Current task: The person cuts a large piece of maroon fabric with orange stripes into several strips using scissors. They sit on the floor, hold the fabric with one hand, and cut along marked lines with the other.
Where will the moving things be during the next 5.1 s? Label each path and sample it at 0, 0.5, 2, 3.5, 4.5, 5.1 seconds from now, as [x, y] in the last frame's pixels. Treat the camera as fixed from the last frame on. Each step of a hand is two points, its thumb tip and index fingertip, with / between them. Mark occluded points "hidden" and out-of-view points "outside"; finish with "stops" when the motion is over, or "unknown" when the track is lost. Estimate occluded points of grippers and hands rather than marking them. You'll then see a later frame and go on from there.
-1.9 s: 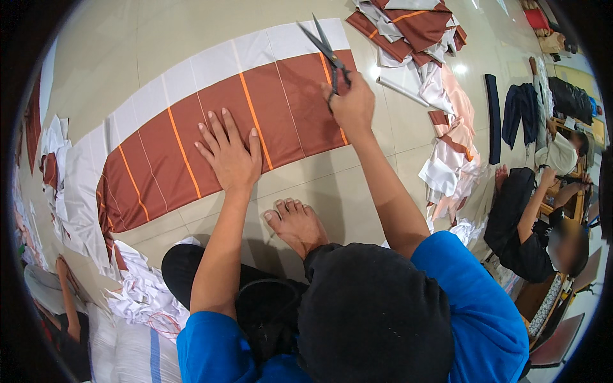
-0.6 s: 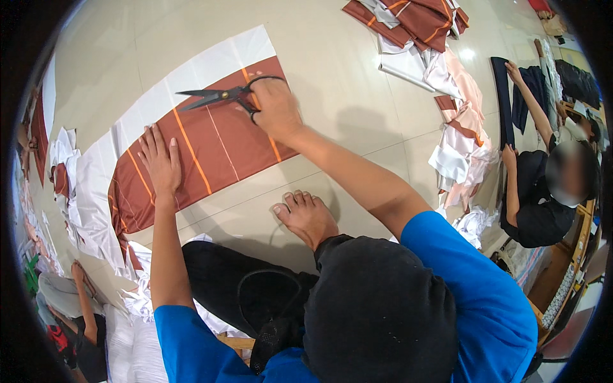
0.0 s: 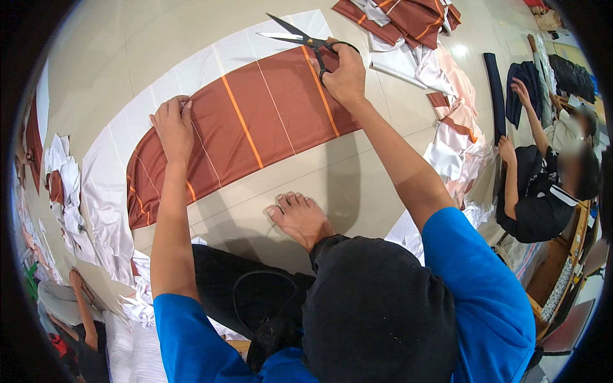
black tailor scissors: [311, 42] [310, 43] [313, 185] [311, 183] [310, 182] [309, 179]
right hand: [311, 62]/[329, 48] [311, 63]/[330, 50] [316, 198]/[320, 213] [307, 203]/[318, 216] [308, 205]/[318, 214] [305, 200]/[316, 210]

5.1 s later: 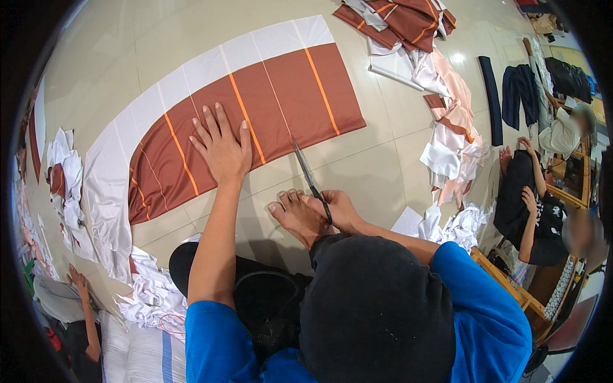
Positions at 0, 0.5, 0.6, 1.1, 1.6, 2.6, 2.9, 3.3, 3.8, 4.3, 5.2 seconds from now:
black tailor scissors: [309, 178] [308, 175] [307, 175] [307, 176] [305, 171] [304, 169] [304, 167] [301, 161] [301, 160] [299, 153] [298, 151]
right hand: [306, 199]/[316, 209] [305, 196]/[313, 209] [304, 196]/[312, 209] [304, 197]/[315, 210] [302, 190]/[312, 205] [301, 191]/[310, 204] [300, 187]/[310, 201] [297, 180]/[307, 194] [297, 181]/[309, 194] [294, 171]/[303, 182] [293, 173]/[303, 183]

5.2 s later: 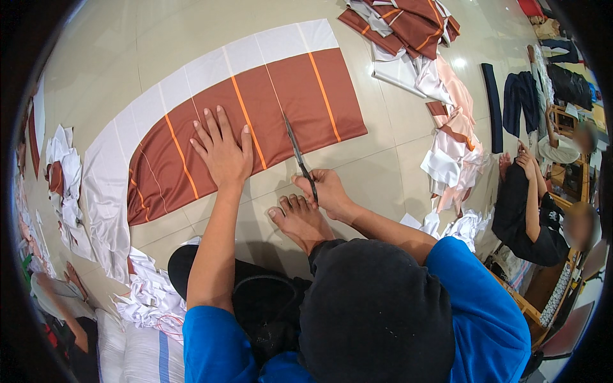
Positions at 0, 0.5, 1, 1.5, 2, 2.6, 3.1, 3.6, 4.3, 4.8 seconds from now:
black tailor scissors: [299, 156] [297, 151] [296, 149] [293, 141] [292, 140] [290, 132] [290, 132] [287, 126] [287, 124] [285, 118]
right hand: [294, 178]/[303, 188] [293, 170]/[301, 180] [291, 169]/[300, 179] [290, 163]/[299, 173] [286, 161]/[296, 171] [284, 153]/[298, 165] [284, 154]/[297, 165] [280, 144]/[294, 155] [279, 145]/[291, 154] [278, 138]/[290, 149]

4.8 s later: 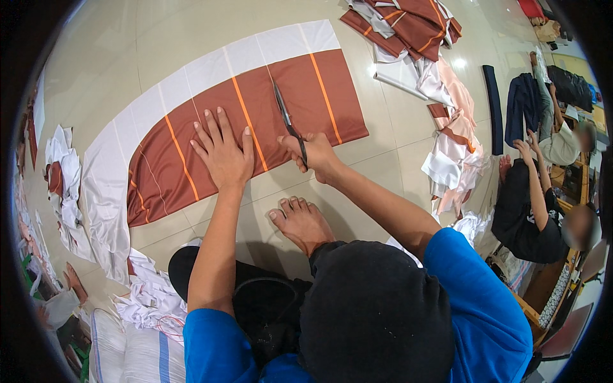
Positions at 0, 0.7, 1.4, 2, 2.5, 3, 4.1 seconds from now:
black tailor scissors: [286, 120] [285, 117] [284, 110] [283, 105] [282, 103] [281, 99] [276, 86]
right hand: [279, 140]/[291, 150] [279, 138]/[290, 148] [277, 129]/[288, 139] [276, 124]/[287, 133] [275, 123]/[286, 130] [274, 119]/[284, 126] [268, 105]/[279, 114]

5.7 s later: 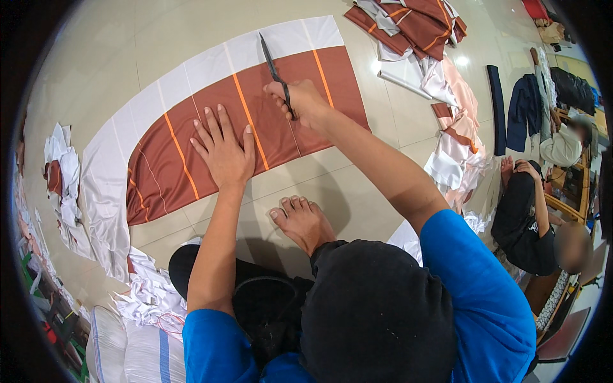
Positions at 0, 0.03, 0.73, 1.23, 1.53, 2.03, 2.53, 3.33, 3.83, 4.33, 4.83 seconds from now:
black tailor scissors: [273, 72] [273, 70] [270, 62] [269, 60] [269, 59] [275, 58] [330, 76] [275, 66] [288, 94] [337, 83] [347, 76]
large maroon striped fabric with white border: [213, 124] [213, 124] [213, 124] [213, 124] [213, 124] [213, 124] [213, 124] [174, 141] [186, 145] [191, 150] [207, 136]
short maroon and white fabric strip: hidden hidden hidden hidden hidden hidden [316, 95] [413, 37] stops
right hand: [266, 90]/[275, 97] [266, 88]/[274, 95] [263, 79]/[270, 86] [262, 76]/[268, 85] [261, 75]/[267, 83] [268, 74]/[278, 84] [339, 100]/[345, 96] [281, 88]/[297, 76] [295, 109]/[302, 89] [340, 94]/[350, 79] [347, 90]/[360, 77]

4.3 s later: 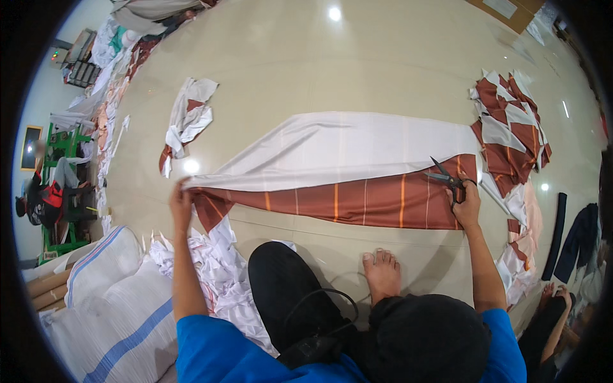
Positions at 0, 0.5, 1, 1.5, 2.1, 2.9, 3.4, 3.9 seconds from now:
black tailor scissors: [451, 181] [459, 179] [462, 150] [460, 149] [463, 155] [463, 215] [489, 124] hidden
large maroon striped fabric with white border: [337, 177] [350, 175] [345, 170] [342, 180] [331, 164] [347, 163] [373, 166] [343, 9]
left hand: [187, 193]/[190, 179] [216, 180]/[209, 171] [243, 188]/[241, 177] [226, 190]/[226, 177] [247, 196]/[244, 181] [231, 216]/[230, 206] [178, 162]/[177, 146] unknown
right hand: [450, 191]/[461, 182] [456, 190]/[469, 182] [460, 160]/[471, 154] [459, 159]/[472, 155] [473, 169]/[476, 159] [467, 226]/[472, 221] [500, 141]/[504, 137] unknown

